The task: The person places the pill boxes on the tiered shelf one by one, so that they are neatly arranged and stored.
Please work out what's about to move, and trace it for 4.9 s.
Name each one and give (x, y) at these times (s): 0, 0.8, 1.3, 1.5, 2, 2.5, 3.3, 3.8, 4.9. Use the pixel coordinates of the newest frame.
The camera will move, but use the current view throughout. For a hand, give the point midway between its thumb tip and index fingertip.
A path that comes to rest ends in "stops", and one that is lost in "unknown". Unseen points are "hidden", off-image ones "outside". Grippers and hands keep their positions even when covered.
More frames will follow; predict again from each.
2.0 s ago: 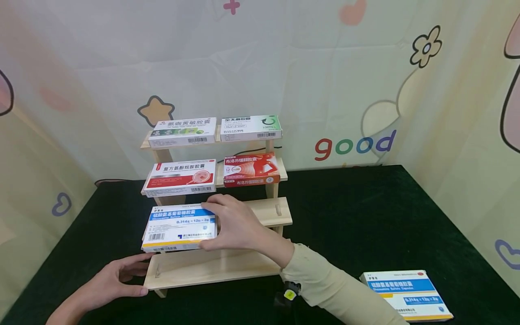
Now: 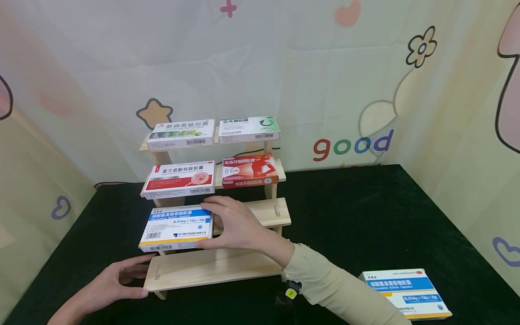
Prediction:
blue and white pill box: (405, 293) (405, 293) (405, 293) (405, 293) (405, 293) (405, 293) (405, 293) (405, 293) (397, 287)
right hand: (206, 221) (231, 221) (264, 219) (280, 217) (314, 219) (341, 229) (379, 249) (392, 269) (384, 275)

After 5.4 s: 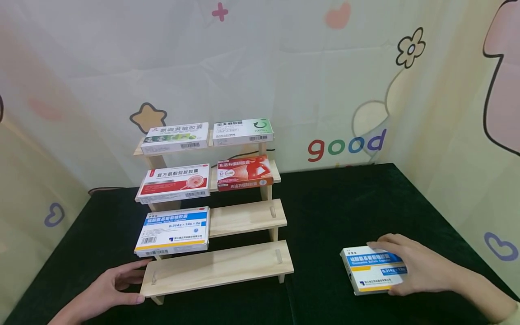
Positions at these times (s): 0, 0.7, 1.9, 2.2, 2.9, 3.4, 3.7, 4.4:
blue and white pill box: (376, 269) (349, 248) (312, 220) (298, 218) (271, 220) (260, 221) (255, 221) (251, 221)
right hand: (369, 259) (345, 240) (311, 213) (300, 211) (277, 212) (265, 215) (260, 215) (256, 216)

